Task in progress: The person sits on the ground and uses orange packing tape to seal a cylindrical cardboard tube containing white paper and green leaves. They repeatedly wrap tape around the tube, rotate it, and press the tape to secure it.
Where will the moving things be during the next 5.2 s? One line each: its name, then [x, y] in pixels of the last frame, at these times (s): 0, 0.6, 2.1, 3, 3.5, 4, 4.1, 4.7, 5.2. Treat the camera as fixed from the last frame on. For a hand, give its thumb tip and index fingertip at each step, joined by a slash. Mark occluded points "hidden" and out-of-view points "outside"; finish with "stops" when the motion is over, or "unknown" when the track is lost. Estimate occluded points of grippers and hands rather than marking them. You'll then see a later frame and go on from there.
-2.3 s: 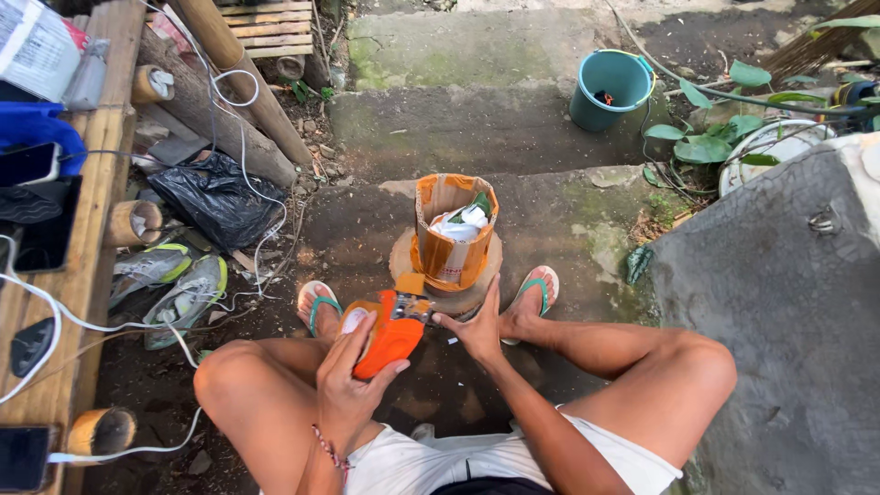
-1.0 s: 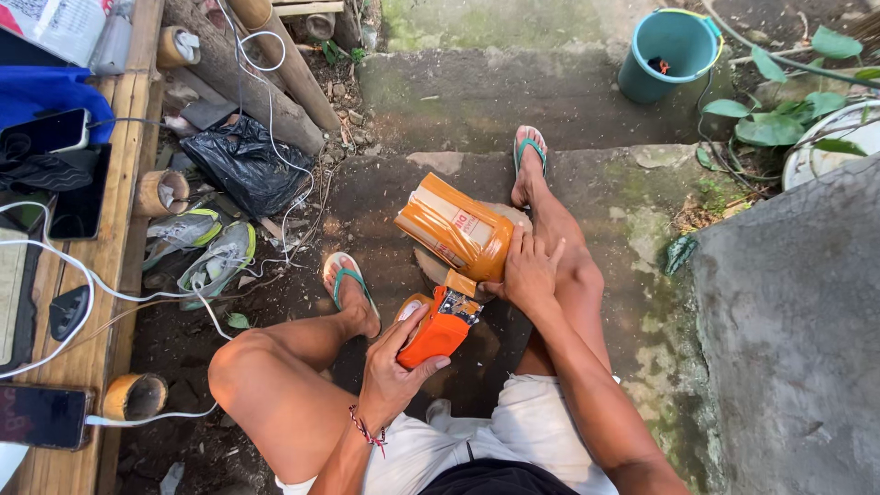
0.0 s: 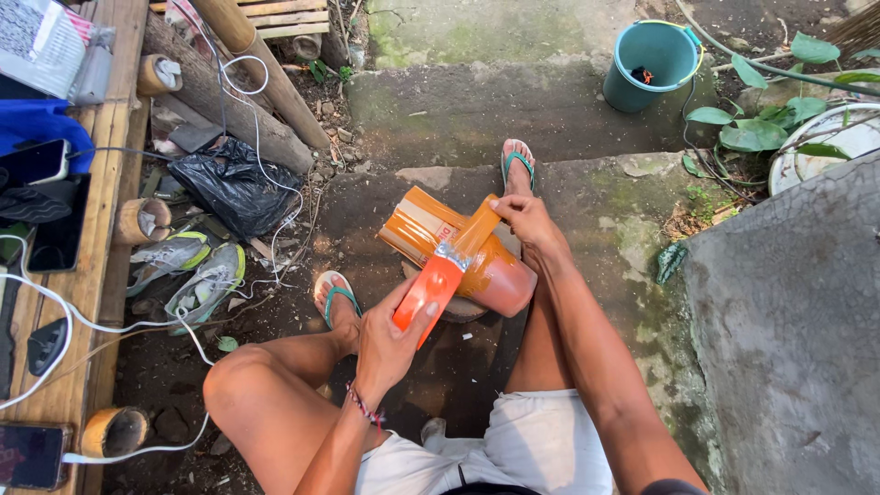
orange-taped cardboard tube with plant: [457, 250] [451, 244] [448, 269] [449, 277] [452, 251] [450, 260] [449, 256] [449, 271] [448, 251]
orange tape dispenser: [429, 292] [425, 285] [447, 308] [451, 292] [463, 277] [453, 300] [456, 288] [444, 314] [461, 265]
left hand: [433, 306]/[418, 278] [427, 293]/[414, 267] [448, 309]/[449, 327] [453, 290]/[453, 309] [463, 279]/[463, 301] [456, 298]/[458, 321] [457, 284]/[462, 306] [443, 323]/[439, 336] [463, 270]/[459, 281]
right hand: [493, 202]/[492, 209] [483, 217]/[474, 224] [481, 311]/[483, 235] [485, 306]/[479, 235] [476, 291]/[491, 223] [481, 300]/[483, 231] [479, 293]/[496, 220] [485, 306]/[476, 243] [485, 300]/[491, 229]

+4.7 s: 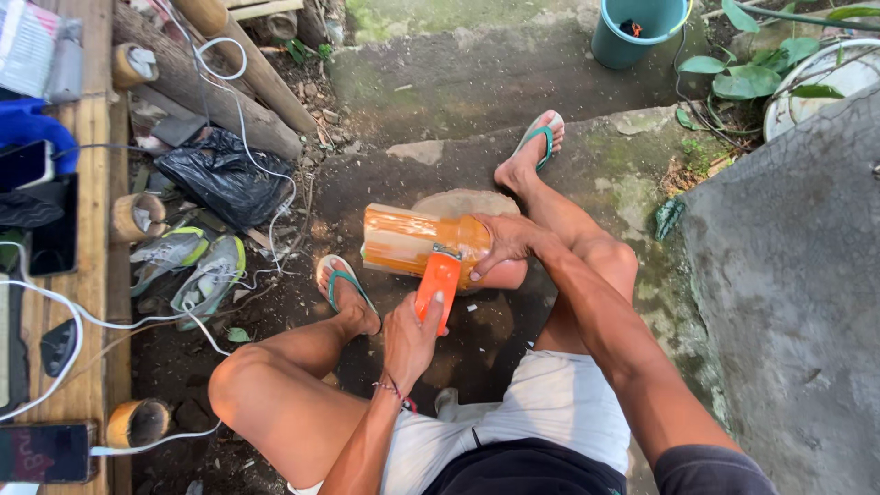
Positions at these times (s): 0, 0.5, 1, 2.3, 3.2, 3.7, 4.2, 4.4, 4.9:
orange-taped cardboard tube with plant: [437, 245] [436, 223] [434, 229] [436, 197] [420, 200] [430, 211] [432, 192] [429, 174] [437, 202]
orange tape dispenser: [437, 289] [451, 238] [436, 270] [467, 216] [447, 227] [444, 247] [459, 178] [468, 176] [432, 280]
left hand: [437, 297]/[435, 311] [453, 242]/[450, 255] [441, 274]/[443, 292] [468, 219]/[464, 241] [449, 235]/[446, 250] [449, 249]/[448, 267] [464, 159]/[454, 188] [477, 164]/[464, 197] [433, 277]/[438, 296]
right hand: [479, 278]/[466, 216] [480, 272]/[480, 200] [476, 263]/[469, 200] [470, 249]/[490, 183] [459, 252]/[474, 183] [474, 244]/[479, 183] [470, 233]/[483, 167] [458, 241]/[486, 175] [472, 243]/[472, 192]

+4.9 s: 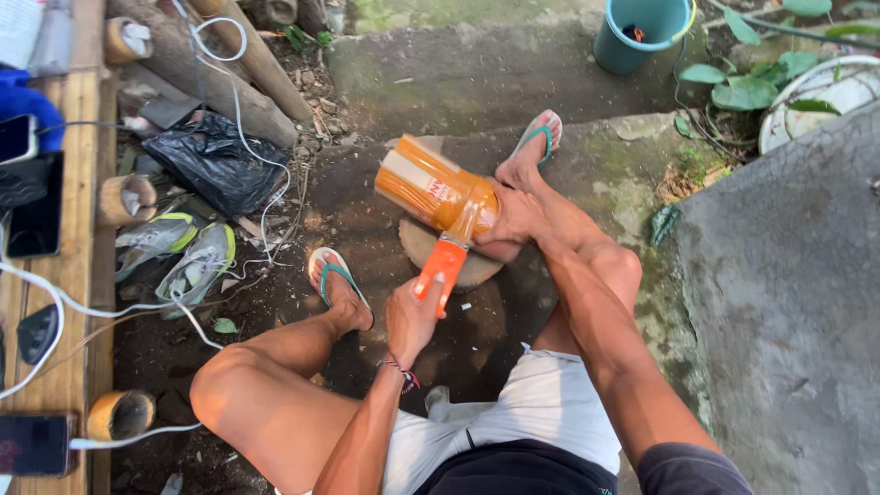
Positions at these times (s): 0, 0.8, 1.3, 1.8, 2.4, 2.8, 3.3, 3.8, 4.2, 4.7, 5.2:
orange-taped cardboard tube with plant: [444, 195] [461, 166] [447, 202] [435, 202] [451, 215] [434, 186] [495, 162] [497, 193] [489, 212] [500, 216] [500, 215]
orange tape dispenser: [439, 275] [501, 204] [463, 249] [470, 233] [460, 248] [430, 249] [409, 239] [450, 246] stops
left hand: [439, 271]/[442, 291] [509, 215]/[493, 227] [464, 257]/[455, 262] [467, 237]/[451, 248] [456, 249]/[454, 269] [426, 252]/[427, 273] [423, 260]/[404, 249] [470, 262]/[462, 256] [484, 305]/[505, 275] [505, 299]/[501, 289] [482, 285]/[477, 269]
right hand: [477, 240]/[481, 188] [507, 223]/[522, 191] [499, 250]/[490, 190] [478, 248]/[491, 188] [496, 255]/[494, 185] [475, 220]/[488, 158] [500, 214]/[519, 162] [489, 263]/[550, 210] [482, 285]/[558, 233] [495, 282]/[569, 232] [502, 281]/[570, 227]

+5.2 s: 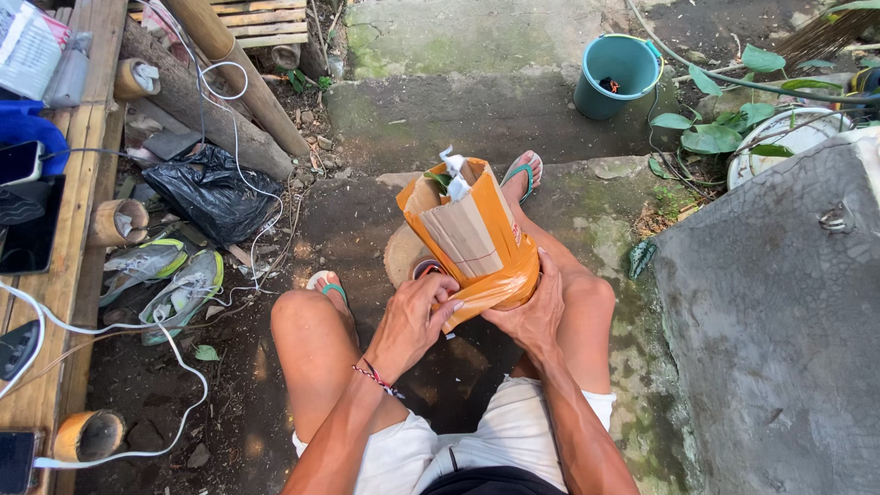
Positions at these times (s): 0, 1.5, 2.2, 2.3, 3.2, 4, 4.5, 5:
orange-taped cardboard tube with plant: [474, 238] [441, 324] [466, 376] [478, 390] [497, 376] [481, 358] [482, 353] [496, 338]
left hand: [456, 303]/[451, 287] [450, 380]/[433, 327] [464, 453]/[449, 356] [468, 472]/[455, 362] [478, 449]/[455, 352] [482, 414]/[449, 344] [465, 384]/[436, 331] [439, 342]/[430, 286]
right hand: [478, 302]/[541, 250] [468, 393]/[501, 319] [489, 446]/[475, 370] [495, 462]/[490, 365] [501, 441]/[496, 375] [478, 394]/[488, 347] [488, 389]/[491, 339] [473, 391]/[500, 336]

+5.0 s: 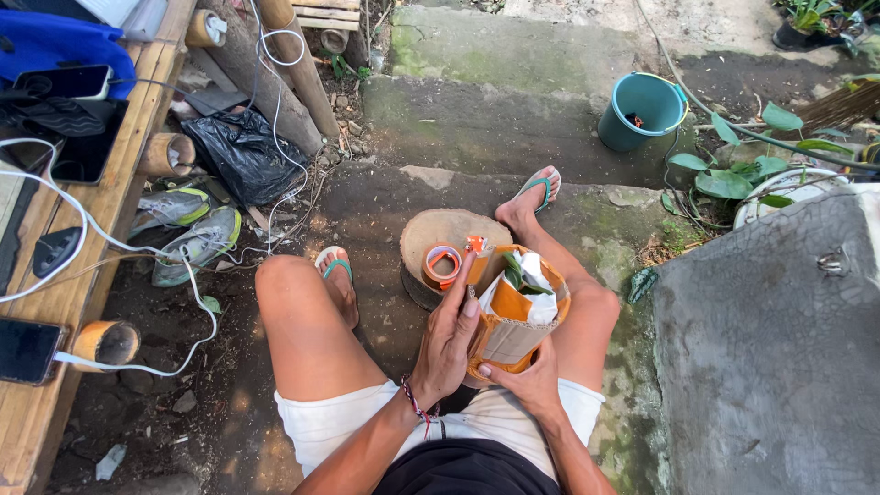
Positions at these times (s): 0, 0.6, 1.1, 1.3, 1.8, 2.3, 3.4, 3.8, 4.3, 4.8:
orange-taped cardboard tube with plant: [514, 316] [494, 313] [522, 206] [523, 191] [517, 191] [498, 196] [502, 185] stops
left hand: [472, 299]/[466, 251] [458, 282]/[450, 268] [487, 176]/[477, 187] [489, 155]/[483, 164] [486, 148]/[485, 154] [468, 128]/[490, 138] [422, 131]/[423, 145] [370, 108]/[389, 133] [358, 124]/[357, 131] [364, 153]/[363, 157]
right hand: [482, 367]/[514, 320] [476, 353]/[529, 298] [493, 247]/[543, 198] [491, 233]/[524, 196] [483, 233]/[520, 201] [468, 239]/[505, 210] [497, 243]/[505, 230] [486, 226]/[491, 214] [522, 246]/[526, 237] [615, 213]/[612, 199]

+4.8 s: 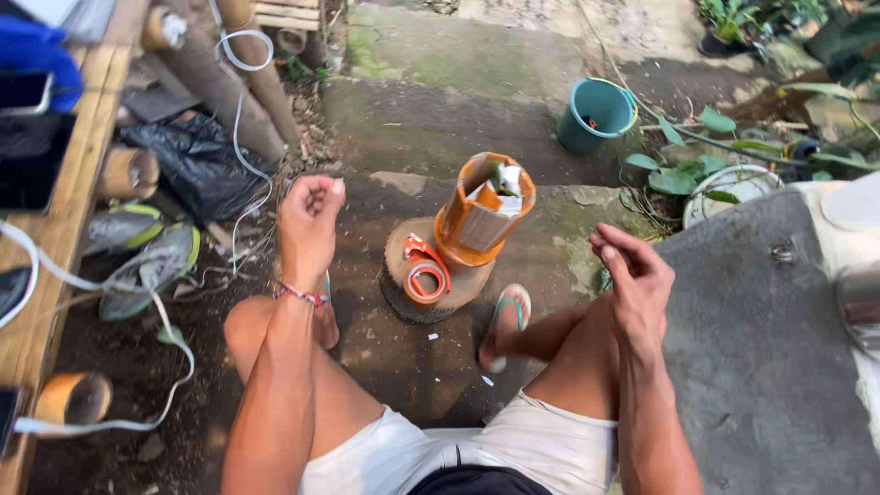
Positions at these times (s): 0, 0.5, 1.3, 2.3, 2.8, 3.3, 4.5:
white toilet paper roll: outside outside outside outside outside outside [426, 138]
left hand: [339, 186]/[337, 189] [479, 209]/[461, 168] [502, 237]/[500, 226] [440, 214]/[434, 180] outside outside [398, 136]/[446, 99]
right hand: [606, 246]/[601, 231] [563, 153]/[541, 150] [534, 156]/[508, 160] [541, 148]/[523, 147] unknown

